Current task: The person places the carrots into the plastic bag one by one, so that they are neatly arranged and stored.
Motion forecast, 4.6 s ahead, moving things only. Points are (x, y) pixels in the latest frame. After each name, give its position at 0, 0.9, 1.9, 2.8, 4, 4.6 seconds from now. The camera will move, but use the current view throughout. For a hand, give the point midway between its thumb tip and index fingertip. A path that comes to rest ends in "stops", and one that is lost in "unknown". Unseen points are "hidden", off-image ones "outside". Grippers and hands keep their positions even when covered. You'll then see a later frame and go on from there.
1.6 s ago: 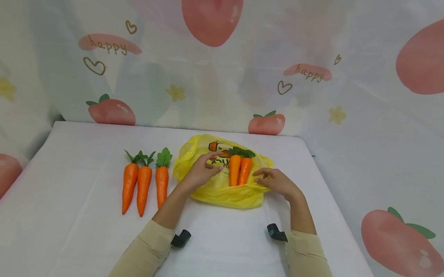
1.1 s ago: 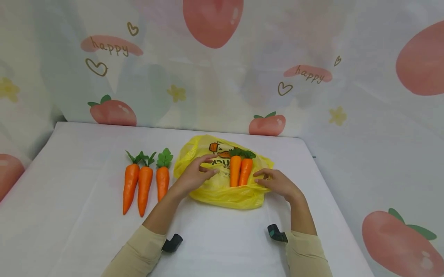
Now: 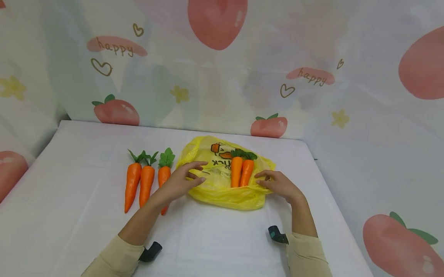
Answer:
left hand: (215, 171) (189, 180) (149, 175) (139, 177) (147, 177) (141, 174)

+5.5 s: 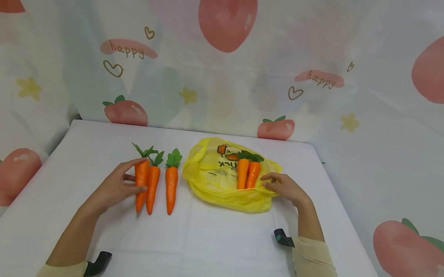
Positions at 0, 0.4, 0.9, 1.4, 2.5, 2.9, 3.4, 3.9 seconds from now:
orange toy carrot with green leaves: (142, 182) (146, 189) (151, 197) (160, 210) (183, 215) (187, 211) (195, 202) (203, 198)
left hand: (156, 173) (162, 179) (166, 187) (177, 199) (197, 206) (203, 203) (211, 194) (219, 191)

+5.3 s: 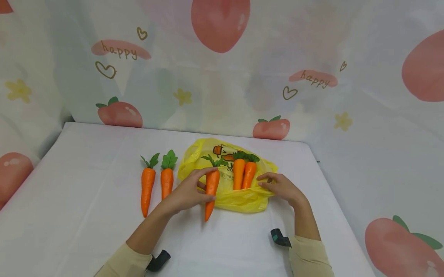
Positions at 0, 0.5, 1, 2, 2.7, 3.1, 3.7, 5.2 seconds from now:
orange toy carrot with green leaves: (211, 192) (214, 188) (215, 184) (217, 178) (222, 174) (224, 173) (227, 173) (227, 174)
left hand: (225, 183) (229, 180) (229, 176) (230, 170) (235, 166) (237, 165) (240, 166) (241, 167)

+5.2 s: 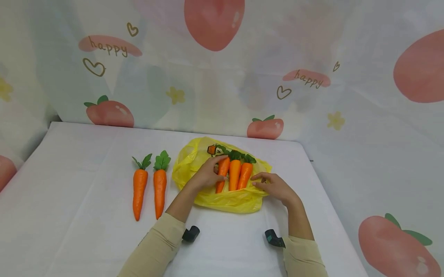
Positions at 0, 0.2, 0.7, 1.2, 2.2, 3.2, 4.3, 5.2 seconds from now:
left hand: (235, 167) (235, 167) (234, 167) (233, 167) (225, 169) (213, 178) (175, 184) (152, 179)

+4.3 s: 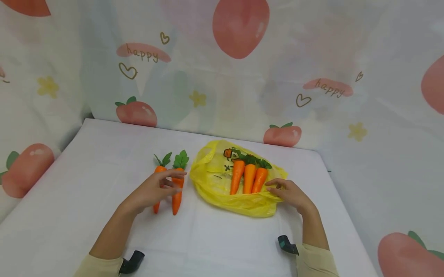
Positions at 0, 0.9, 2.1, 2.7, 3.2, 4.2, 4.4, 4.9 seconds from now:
orange toy carrot with green leaves: (158, 185) (158, 185) (159, 187) (159, 188) (158, 187) (157, 194) (157, 199) (163, 210)
left hand: (192, 182) (171, 175) (171, 173) (173, 176) (172, 176) (171, 181) (172, 185) (179, 196)

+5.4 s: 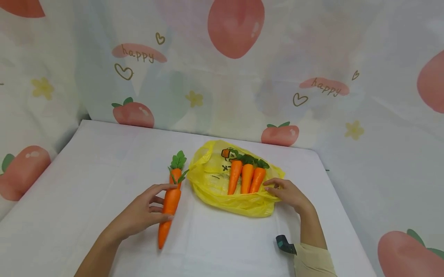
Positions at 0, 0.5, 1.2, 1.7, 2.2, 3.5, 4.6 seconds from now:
orange toy carrot with green leaves: (169, 213) (176, 222) (187, 216) (193, 206) (201, 201) (209, 192) (214, 183)
left hand: (184, 201) (192, 209) (204, 204) (209, 195) (217, 190) (224, 181) (227, 173)

